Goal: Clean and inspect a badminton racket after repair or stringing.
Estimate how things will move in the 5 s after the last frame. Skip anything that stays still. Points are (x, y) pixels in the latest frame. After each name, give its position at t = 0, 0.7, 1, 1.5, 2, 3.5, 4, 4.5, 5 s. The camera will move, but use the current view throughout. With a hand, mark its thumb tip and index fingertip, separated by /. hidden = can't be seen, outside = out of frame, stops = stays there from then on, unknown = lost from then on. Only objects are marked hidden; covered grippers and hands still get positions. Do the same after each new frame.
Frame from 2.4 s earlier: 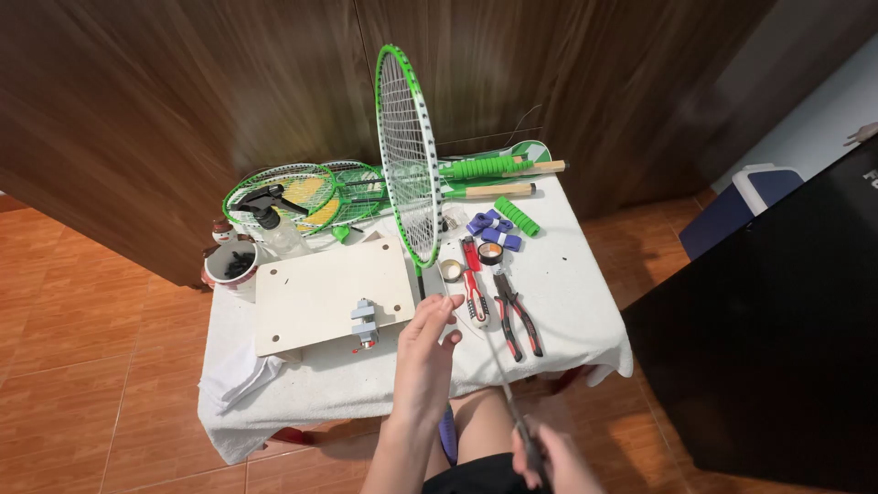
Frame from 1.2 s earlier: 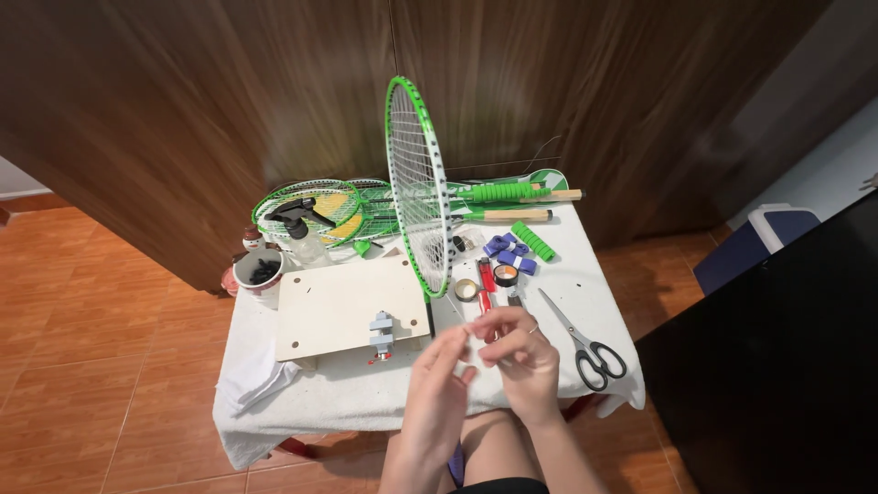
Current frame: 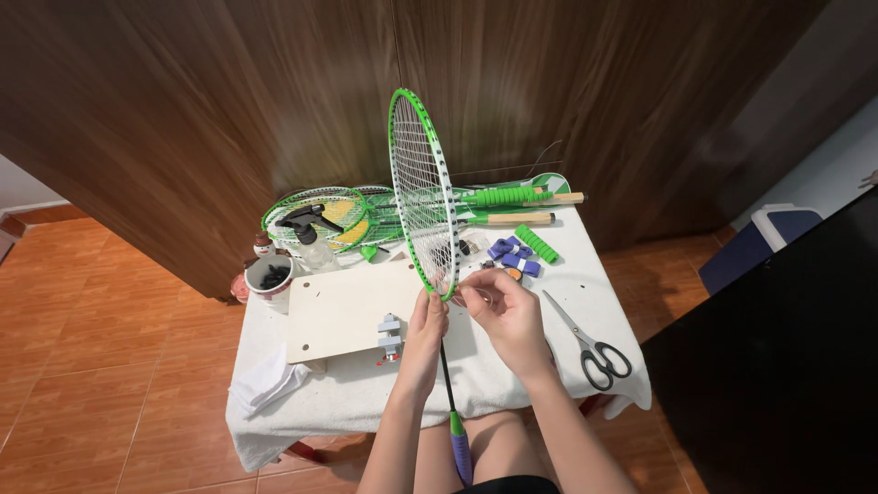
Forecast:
left hand: (435, 295)/(450, 288) (436, 296)/(453, 291) (438, 294)/(448, 283) (441, 296)/(445, 284) (441, 297)/(446, 284) (449, 329)/(430, 305) (441, 317)/(443, 321) (457, 323)/(449, 312) (413, 295)/(380, 276)
right hand: (468, 294)/(466, 284) (466, 294)/(462, 285) (471, 291)/(467, 286) (478, 292)/(475, 285) (475, 291)/(473, 285) (476, 306)/(471, 300) (459, 318)/(459, 314) (463, 318)/(469, 309) (470, 307)/(466, 304)

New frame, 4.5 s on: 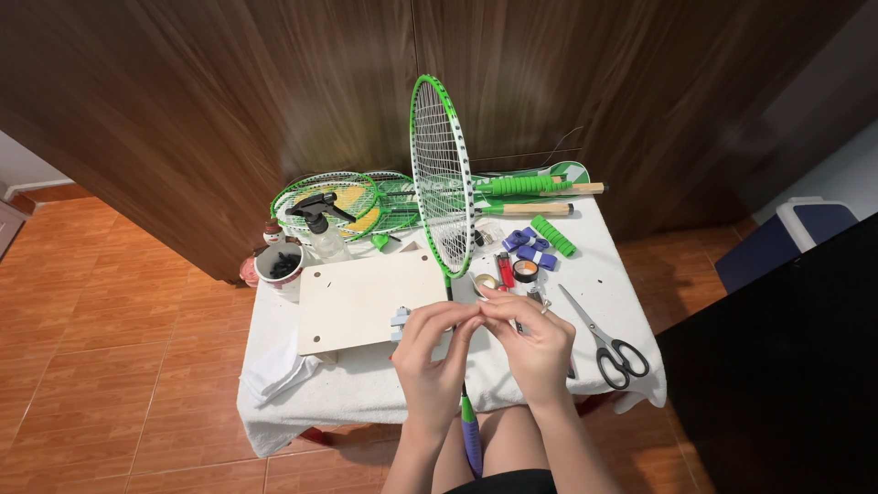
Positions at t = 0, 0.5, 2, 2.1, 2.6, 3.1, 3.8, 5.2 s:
green and white badminton racket with purple grip: (446, 210) (435, 211) (441, 228) (439, 227) (433, 231) (444, 229) (444, 229) (460, 240)
left hand: (476, 320)/(468, 309) (429, 288)/(395, 267) (458, 301)/(460, 301) (454, 300)/(459, 300) (451, 300)/(454, 302) (462, 301)/(463, 302) (445, 299)/(457, 319) (492, 330)/(464, 286)
right hand: (482, 314)/(488, 305) (489, 302)/(484, 298) (496, 299)/(479, 286) (492, 302)/(491, 297) (493, 299)/(492, 298) (511, 316)/(520, 316) (559, 287)/(559, 283) (513, 311)/(520, 301)

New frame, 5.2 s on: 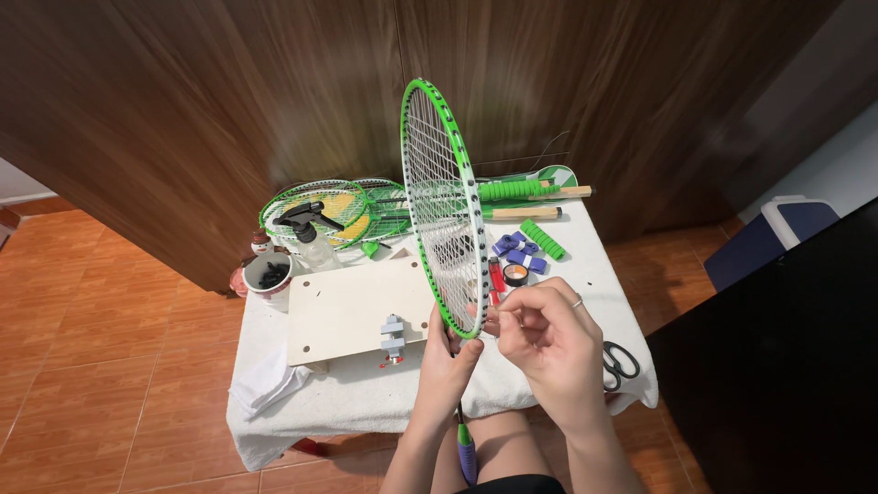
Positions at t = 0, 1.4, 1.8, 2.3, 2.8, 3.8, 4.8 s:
green and white badminton racket with purple grip: (449, 247) (456, 248) (448, 247) (445, 245) (443, 244) (456, 244) (431, 259)
left hand: (482, 337)/(454, 293) (477, 345)/(457, 293) (477, 339)/(447, 287) (478, 333)/(446, 285) (481, 331)/(442, 285) (483, 334)/(452, 283) (481, 353)/(446, 310)
right hand: (501, 318)/(508, 307) (502, 317)/(499, 312) (503, 308)/(501, 308) (502, 305)/(502, 306) (506, 302)/(504, 293) (517, 297)/(517, 290) (500, 309)/(494, 313)

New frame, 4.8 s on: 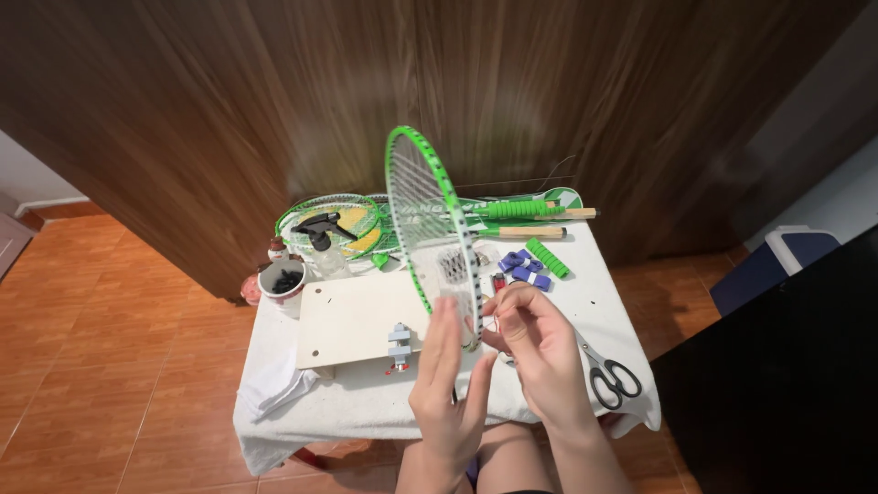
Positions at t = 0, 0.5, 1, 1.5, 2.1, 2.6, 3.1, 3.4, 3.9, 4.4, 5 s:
green and white badminton racket with purple grip: (442, 263) (447, 263) (446, 262) (449, 262) (457, 263) (455, 262) (451, 261) (452, 262) (464, 265) (458, 262) (468, 262)
left hand: (487, 354)/(455, 311) (476, 345)/(461, 312) (474, 344)/(459, 310) (477, 346)/(462, 313) (482, 346)/(470, 316) (479, 346)/(468, 316) (480, 345)/(467, 314) (485, 345)/(477, 320) (492, 347)/(478, 314) (483, 335)/(471, 309) (486, 346)/(471, 315)
right hand: (506, 311)/(500, 316) (489, 331)/(491, 316) (487, 334)/(483, 313) (493, 331)/(492, 323) (493, 333)/(494, 321) (494, 330)/(495, 317) (488, 339)/(492, 325) (482, 331)/(486, 312) (505, 317)/(505, 316) (498, 329)/(496, 315) (501, 325)/(497, 316)

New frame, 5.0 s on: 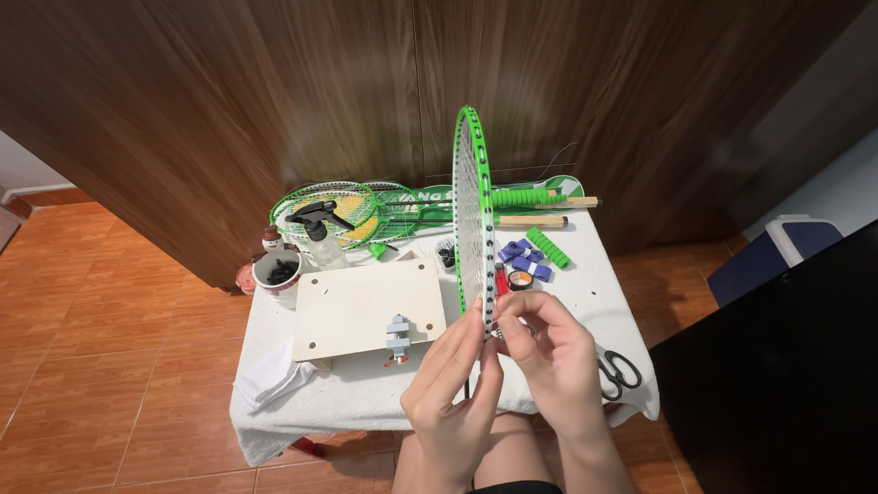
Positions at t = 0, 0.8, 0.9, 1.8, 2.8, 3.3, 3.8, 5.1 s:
green and white badminton racket with purple grip: (473, 255) (466, 255) (467, 256) (470, 257) (466, 218) (451, 219) (469, 211) (458, 210)
black-handled scissors: (605, 360) (605, 360) (605, 360) (605, 360) (599, 349) (619, 293) (590, 211) (551, 192)
left hand: (491, 343)/(476, 310) (497, 351)/(487, 319) (496, 349)/(484, 317) (481, 329)/(489, 310) (451, 232)/(443, 230) (453, 202)/(470, 191) (482, 210)/(494, 199) (455, 166)/(487, 152)
right hand: (506, 321)/(502, 311) (501, 336)/(508, 318) (500, 338)/(513, 307) (525, 336)/(525, 309) (604, 369)/(622, 362) (628, 325)/(635, 308) (616, 238)/(628, 212) (595, 207)/(593, 161)

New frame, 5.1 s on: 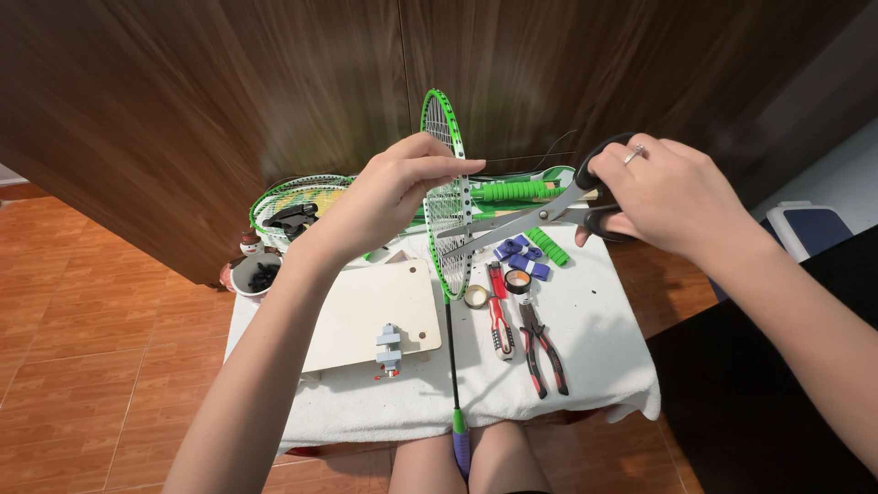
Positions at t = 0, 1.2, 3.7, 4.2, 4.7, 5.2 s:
green and white badminton racket with purple grip: (449, 226) (447, 226) (454, 273) (478, 290) (455, 298) (448, 304)
black-handled scissors: (556, 211) (629, 332) (606, 370) stops
left hand: (444, 182)/(481, 165) (424, 340)/(420, 315) (461, 352)/(469, 336) (478, 372)/(486, 378) (331, 242)/(362, 210) (369, 214)/(401, 194)
right hand: (605, 221)/(604, 171) (628, 341)/(647, 329) (549, 381)/(543, 367) (569, 203)/(526, 164) (517, 195)/(474, 192) (505, 201)/(455, 190)

